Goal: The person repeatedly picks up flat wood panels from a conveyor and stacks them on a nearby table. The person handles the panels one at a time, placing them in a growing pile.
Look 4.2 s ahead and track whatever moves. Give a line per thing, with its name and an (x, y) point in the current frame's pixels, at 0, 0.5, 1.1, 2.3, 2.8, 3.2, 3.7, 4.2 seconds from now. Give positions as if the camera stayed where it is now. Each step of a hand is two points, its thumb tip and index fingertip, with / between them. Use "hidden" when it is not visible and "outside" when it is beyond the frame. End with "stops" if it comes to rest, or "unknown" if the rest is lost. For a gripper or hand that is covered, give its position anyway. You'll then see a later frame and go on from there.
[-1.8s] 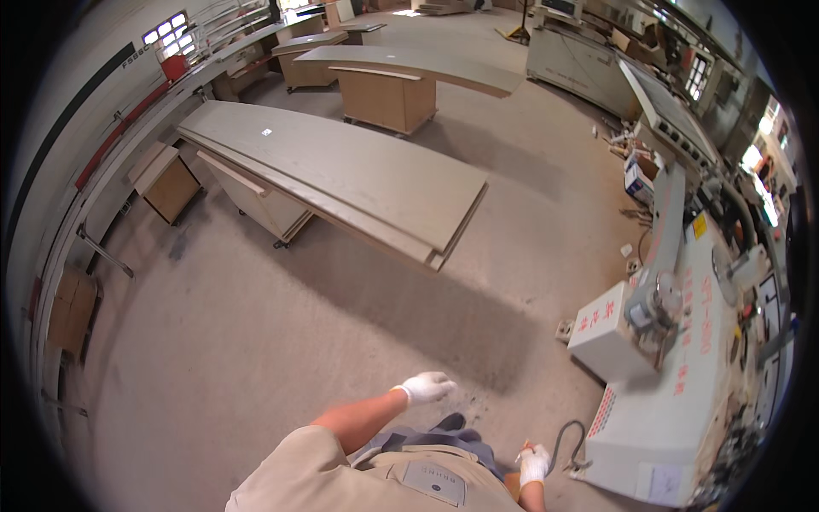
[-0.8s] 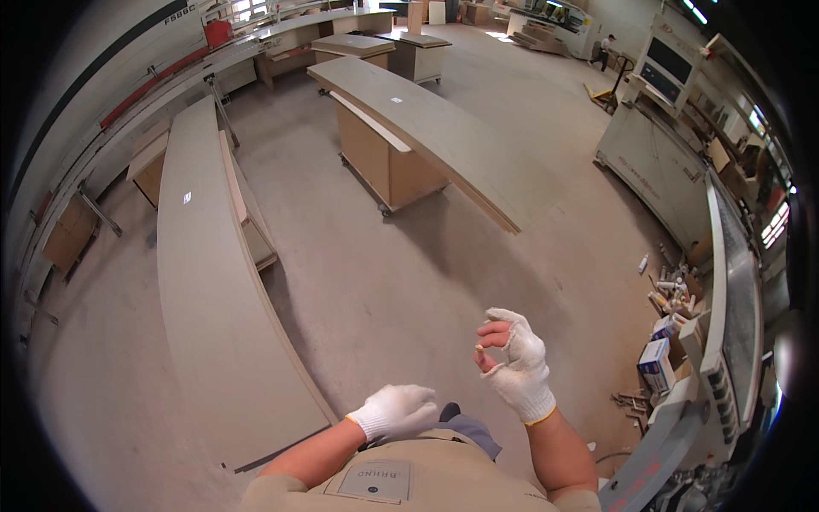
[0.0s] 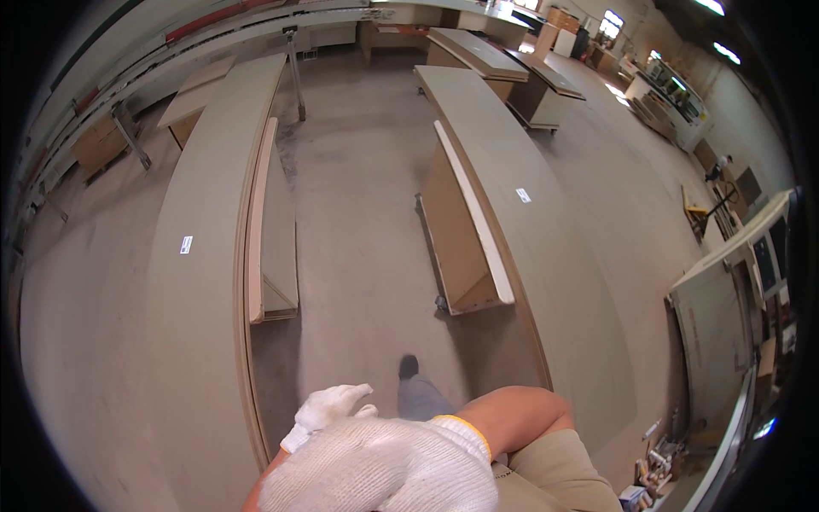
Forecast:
left hand: (372, 411)/(366, 389) (340, 228)/(335, 224) (334, 89)/(333, 86) (382, 18)/(378, 17) (377, 17)/(377, 20) (377, 16)/(376, 19) (381, 16)/(376, 21) (376, 2)/(372, 2)
right hand: outside (286, 57)/(260, 49) (353, 86)/(352, 79) (410, 32)/(409, 29) (420, 21)/(417, 19) (404, 21)/(401, 19) (391, 11)/(389, 11) (391, 7)/(388, 9)

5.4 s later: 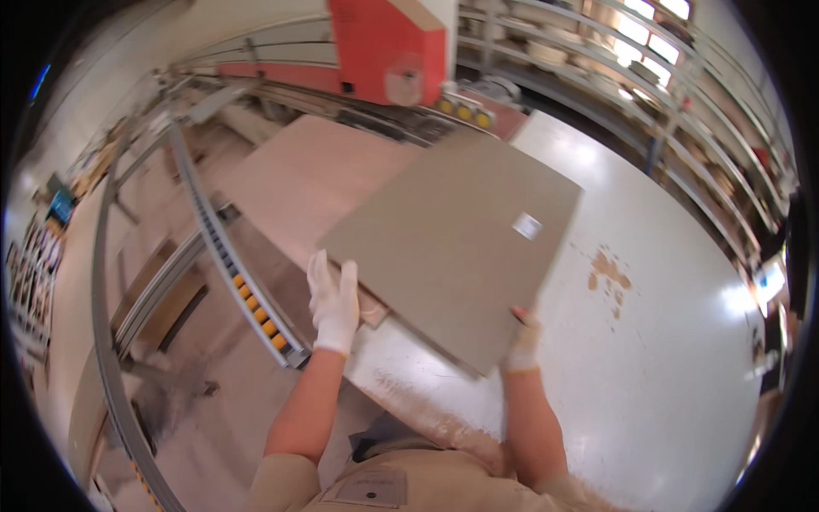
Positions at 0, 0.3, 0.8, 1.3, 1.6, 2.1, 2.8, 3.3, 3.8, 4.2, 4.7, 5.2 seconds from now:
grey-brown wood panel with label: (454, 243) (514, 303) (589, 357) (596, 353) stops
grey-brown wood panel with label: hidden (198, 133) (198, 133) (198, 133) (198, 133) (198, 133) (198, 133) (345, 162) (378, 191) (425, 223) (488, 259) (617, 378)
left hand: (360, 276)/(332, 259) (391, 267)/(399, 265) (504, 336)/(504, 324) (477, 362)/(467, 346) (477, 375)/(467, 362) (479, 378)/(469, 368) (432, 316)/(423, 298) (352, 219)/(335, 207) (423, 284)/(397, 262) (447, 301)/(437, 287) (401, 235)/(403, 251) (455, 335)/(454, 332)
right hand: (513, 311)/(520, 282) (585, 376)/(580, 361) (613, 429)/(608, 419) (672, 404)/(680, 390) (628, 373)/(639, 359) (632, 368)/(640, 357) (632, 374)/(641, 363) (630, 374)/(638, 363) (479, 272)/(486, 258) (493, 283)/(490, 277) (568, 310)/(564, 312) (612, 416)/(606, 418)

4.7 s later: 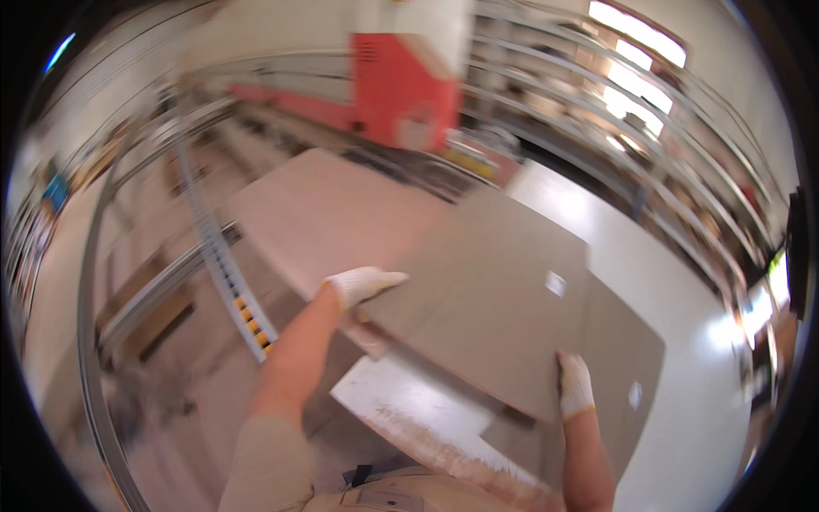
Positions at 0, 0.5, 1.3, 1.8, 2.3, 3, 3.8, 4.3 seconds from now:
grey-brown wood panel with label: (484, 297) (625, 397) (639, 433) (644, 445) (643, 418) (619, 396) (575, 395) (575, 395)
left hand: (394, 276)/(394, 292) (447, 372)/(444, 370) (492, 381)/(491, 356) (507, 411)/(519, 386) (510, 419)/(507, 384) (508, 431)/(509, 397) (505, 426)/(507, 402) (431, 317)/(422, 301)
right hand: (553, 346)/(548, 349) (602, 440)/(597, 443) (607, 455)/(617, 454) (612, 456)/(621, 457) (613, 456)/(626, 460) (618, 457)/(632, 460) (623, 452)/(627, 460) (624, 451)/(628, 458)

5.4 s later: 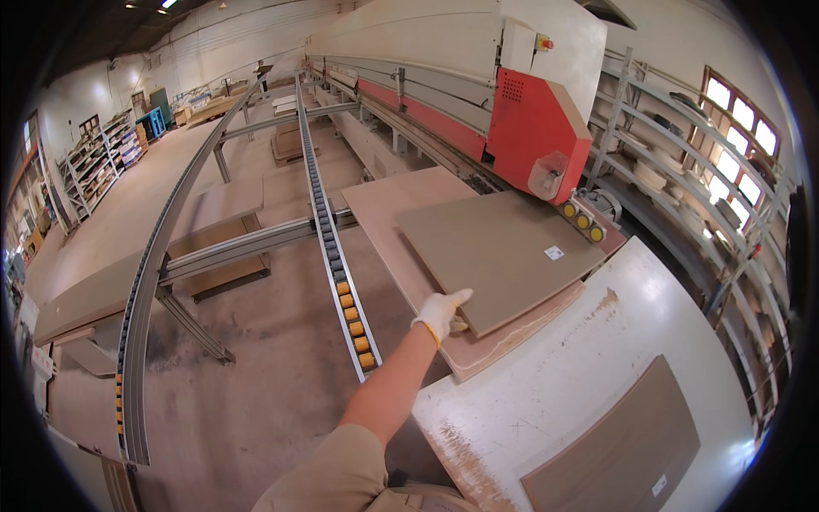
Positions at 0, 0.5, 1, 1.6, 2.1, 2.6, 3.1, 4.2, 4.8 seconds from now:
grey-brown wood panel with label: (499, 253) (546, 311) (618, 396) (689, 487) (686, 497) (652, 498) outside outside hidden
left hand: (471, 289)/(465, 300) (516, 376)/(509, 391) (466, 343)/(479, 335) (543, 465)/(549, 444) outside outside outside unknown
right hand: (638, 510)/(649, 511) (567, 369)/(554, 362) (588, 469)/(596, 448) outside outside/(656, 510) (686, 409)/(685, 408) (679, 434)/(680, 435) (659, 468)/(642, 460) unknown

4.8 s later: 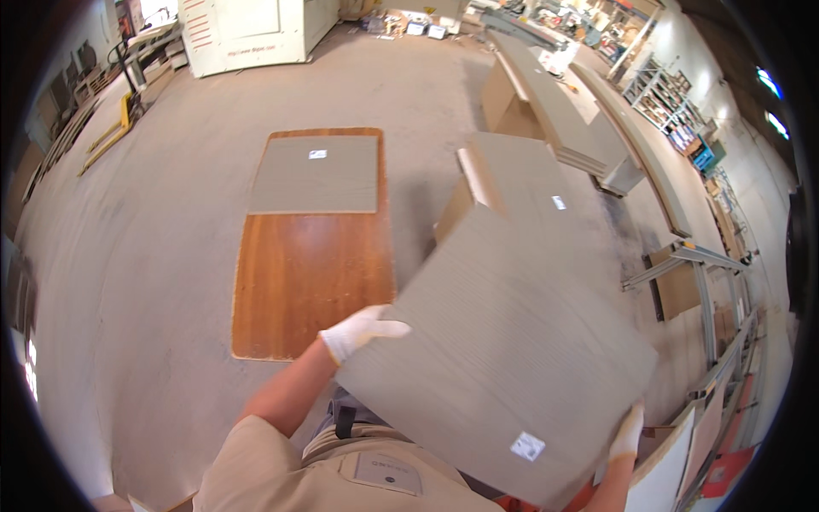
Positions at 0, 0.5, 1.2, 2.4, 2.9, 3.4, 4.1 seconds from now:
grey-brown wood panel with label: (499, 356) (325, 313) (316, 287) (314, 278) (319, 262) (316, 261) (694, 405)
left hand: (408, 332)/(416, 322) (226, 336)/(237, 338) (224, 309)/(229, 314) (212, 328)/(227, 335) (209, 327)/(222, 334) (212, 327)/(219, 331) (269, 304)/(260, 299)
right hand: (639, 398)/(625, 391) (451, 265)/(450, 281) (428, 250)/(434, 263) (431, 317)/(421, 330) (423, 314)/(423, 333) (419, 321)/(423, 331) (444, 373)/(448, 364)

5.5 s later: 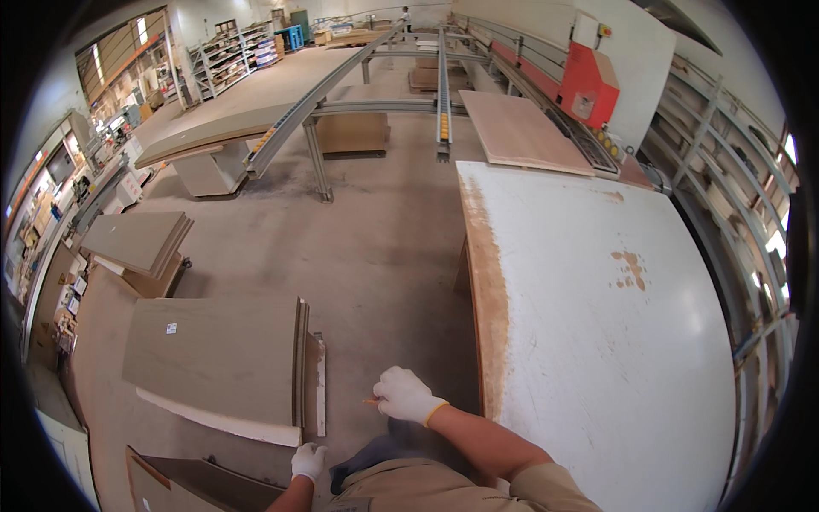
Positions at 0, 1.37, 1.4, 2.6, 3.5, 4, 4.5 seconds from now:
small orange marker stick: (369, 401) (398, 364) (396, 363) (399, 368) (391, 375) stops
left hand: (323, 446)/(314, 445) (351, 395)/(345, 403) (351, 396)/(345, 403) (353, 403)/(345, 409) (349, 409)/(341, 413) stops
right hand: (380, 404)/(382, 401) (397, 367)/(402, 366) (397, 367)/(402, 365) (401, 373)/(402, 367) (401, 378)/(400, 373) stops

